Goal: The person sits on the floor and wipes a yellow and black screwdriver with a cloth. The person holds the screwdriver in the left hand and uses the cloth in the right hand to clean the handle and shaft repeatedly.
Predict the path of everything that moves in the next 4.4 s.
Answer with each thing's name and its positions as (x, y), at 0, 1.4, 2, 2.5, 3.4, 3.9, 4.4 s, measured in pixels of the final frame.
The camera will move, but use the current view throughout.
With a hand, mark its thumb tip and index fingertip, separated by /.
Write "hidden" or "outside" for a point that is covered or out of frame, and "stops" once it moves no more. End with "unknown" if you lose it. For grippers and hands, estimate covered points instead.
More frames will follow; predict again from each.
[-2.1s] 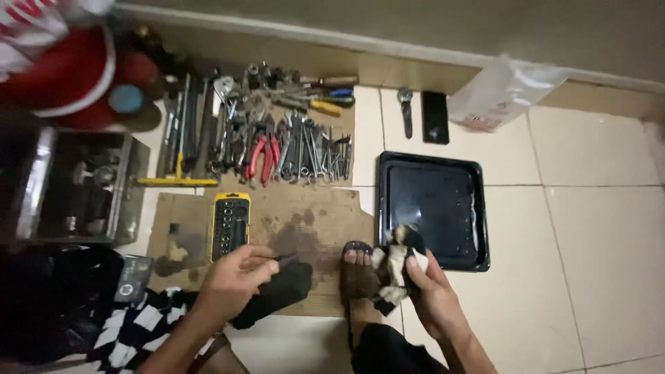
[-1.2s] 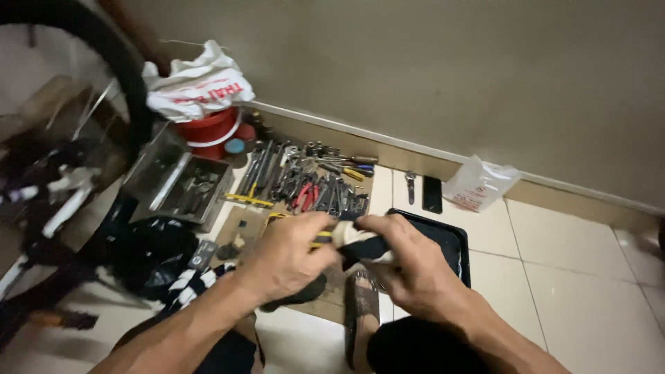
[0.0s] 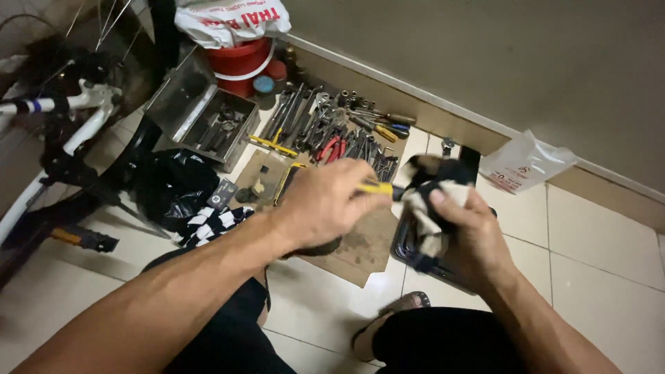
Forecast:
yellow and black screwdriver: (380, 190) hidden (324, 159) (353, 163) (347, 168) hidden hidden
black and cream cloth: (435, 206) (381, 228) (443, 183) (397, 190) (461, 135) (377, 210) (394, 220)
left hand: (386, 193)/(371, 191) (374, 209)/(356, 239) (345, 154)/(335, 168) (402, 188)/(381, 178) (358, 195)/(358, 184) (351, 231)/(352, 225) (359, 211)/(355, 219)
right hand: (425, 185)/(429, 182) (383, 241)/(386, 218) (458, 154)/(434, 170) (412, 171)/(379, 165) (475, 129)/(460, 104) (407, 224)/(376, 200) (400, 229)/(395, 215)

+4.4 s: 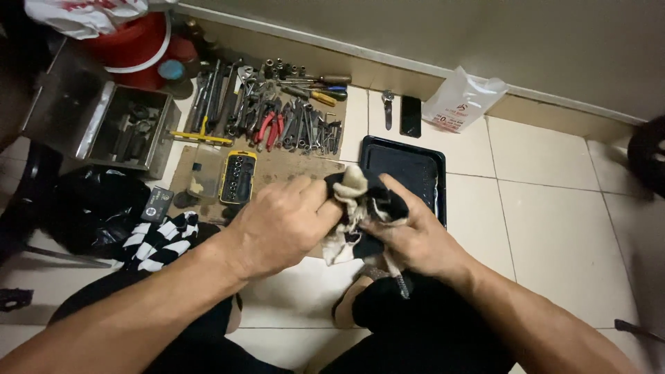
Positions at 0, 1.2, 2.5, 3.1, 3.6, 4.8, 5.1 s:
black and cream cloth: (362, 214) (372, 252) (392, 166) (374, 173) (390, 201) (381, 245) (368, 240)
left hand: (324, 206)/(321, 213) (348, 270)/(341, 274) (314, 161)/(309, 154) (334, 170)/(349, 173) (329, 191)/(337, 197) (322, 224)/(319, 240) (311, 236)/(314, 252)
right hand: (368, 224)/(362, 209) (386, 267)/(389, 232) (394, 178)/(387, 162) (363, 211)/(375, 161) (399, 225)/(390, 210) (380, 254)/(376, 231) (380, 263)/(370, 241)

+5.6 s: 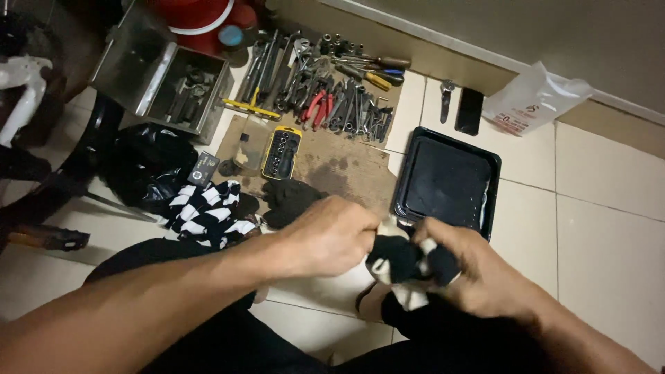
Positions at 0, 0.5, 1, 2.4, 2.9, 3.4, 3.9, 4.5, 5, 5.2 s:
yellow and black screwdriver: hidden hidden (378, 190) (415, 175) (417, 195) (442, 168) (472, 187) (454, 193) (468, 170) (451, 188)
black and cream cloth: (407, 262) (405, 256) (484, 194) (505, 160) (464, 184) (500, 160) (526, 148) (487, 157) (539, 148) (491, 156)
left hand: (372, 235)/(364, 258) (373, 226)/(349, 248) (350, 185)/(335, 201) (379, 190)/(371, 204) (409, 196)/(397, 222) (439, 202)/(432, 183) (463, 223)/(454, 205) (455, 224)/(450, 208) (456, 187)/(454, 210) (459, 189)/(446, 219)
right hand: (412, 281)/(420, 263) (435, 286)/(417, 261) (474, 211)/(482, 187) (472, 187)/(478, 170) (459, 179)/(474, 163) (501, 205)/(487, 185) (501, 118)/(519, 102) (482, 161)/(506, 127) (527, 150)/(521, 135) (478, 157)/(494, 126)

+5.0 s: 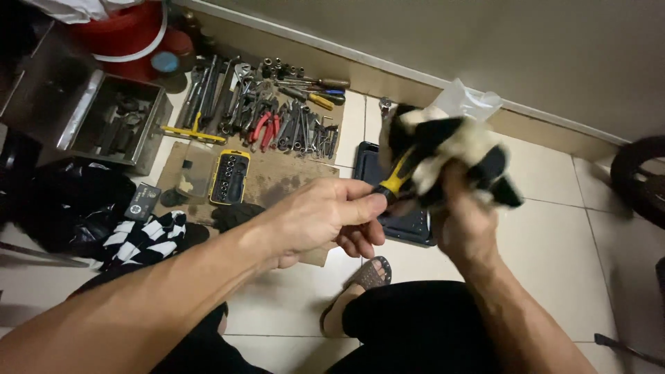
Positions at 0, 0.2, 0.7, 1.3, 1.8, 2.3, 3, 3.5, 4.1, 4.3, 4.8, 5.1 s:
yellow and black screwdriver: (393, 181) (380, 198) (402, 186) (373, 202) (384, 162) (384, 200) (380, 181) (377, 167) (368, 185) (382, 189) (389, 183) (384, 176)
black and cream cloth: (449, 156) (411, 166) (443, 159) (411, 167) (461, 147) (411, 159) (406, 148) (429, 169) (426, 158) (423, 176) (431, 193) (435, 151)
left hand: (383, 197)/(386, 218) (386, 198)/(379, 228) (377, 204)/(386, 214) (378, 189)/(380, 211) (367, 173)/(378, 185) (384, 192)/(389, 210) (369, 182)/(382, 185) (364, 177)/(381, 180) (364, 177)/(372, 189) (369, 181)/(374, 195) (389, 194)/(385, 195) (375, 168)/(381, 188)
right hand: (439, 158)/(434, 146) (401, 168)/(409, 140) (434, 139)/(427, 126) (398, 159)/(409, 146) (453, 133)/(448, 115) (399, 146)/(409, 132) (382, 183)/(383, 141) (447, 127)/(424, 133) (402, 159)/(409, 144) (427, 137)/(420, 134) (435, 151)/(418, 154) (430, 173)/(419, 148)

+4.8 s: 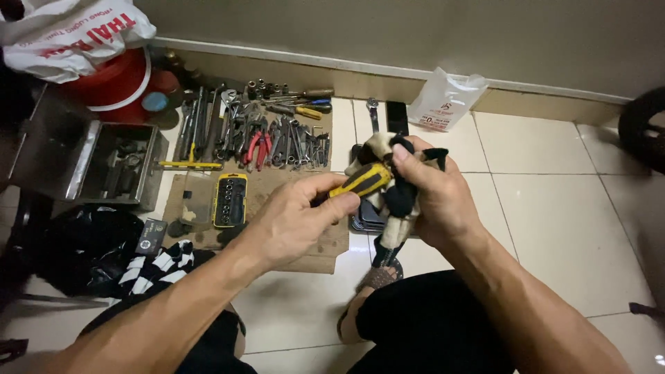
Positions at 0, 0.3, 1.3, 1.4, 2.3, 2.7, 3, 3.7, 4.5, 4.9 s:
yellow and black screwdriver: (356, 184) (351, 177) (331, 211) (330, 215) (339, 204) (348, 190) (331, 208) (342, 183) (345, 183) (339, 203)
black and cream cloth: (396, 187) (391, 147) (376, 157) (369, 173) (373, 160) (386, 163) (360, 166) (391, 161) (399, 159) (372, 163)
left hand: (356, 195)/(357, 196) (339, 171)/(352, 190) (337, 175)/(354, 188) (340, 187)/(353, 193) (339, 184)/(359, 173) (340, 180)/(360, 180) (333, 180)/(352, 170) (327, 173)/(349, 176) (336, 172)/(351, 178) (338, 182)/(356, 180)
right hand: (390, 147)/(378, 151) (388, 169)/(377, 146) (356, 189)/(353, 169) (344, 193)/(346, 175) (353, 173)/(352, 160) (379, 152)/(385, 138) (345, 183)/(340, 174) (396, 143)/(399, 130) (407, 133)/(411, 125) (351, 174)/(353, 159)

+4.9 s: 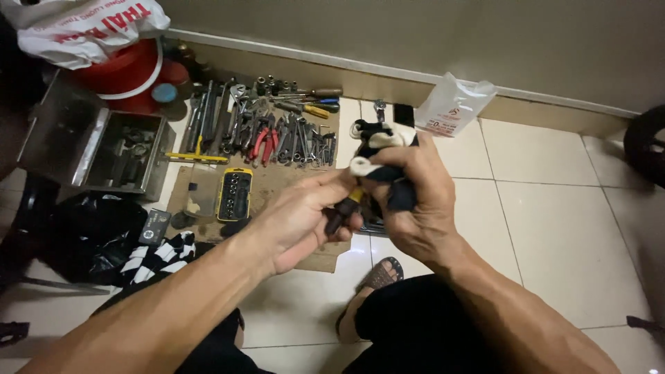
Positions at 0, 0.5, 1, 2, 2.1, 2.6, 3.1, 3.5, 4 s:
yellow and black screwdriver: (349, 202) (360, 185) (353, 204) (358, 197) (362, 194) (339, 207) (364, 183) (346, 199) (355, 178)
black and cream cloth: (386, 163) (417, 155) (387, 165) (395, 161) (403, 159) (373, 167) (409, 154) (382, 165) (414, 154)
left hand: (350, 180)/(367, 179) (346, 172)/(366, 180) (354, 180)/(370, 189) (355, 178)/(370, 188) (357, 181)/(374, 192) (348, 164)/(364, 174) (354, 174)/(371, 193) (351, 166)/(366, 182) (349, 163)/(363, 182)
right hand: (364, 173)/(367, 158) (422, 132)/(422, 128) (368, 167)/(378, 159) (379, 157)/(393, 149) (387, 151)/(404, 138) (354, 184)/(360, 172) (414, 133)/(423, 127) (363, 177)/(371, 164) (423, 138)/(430, 133)

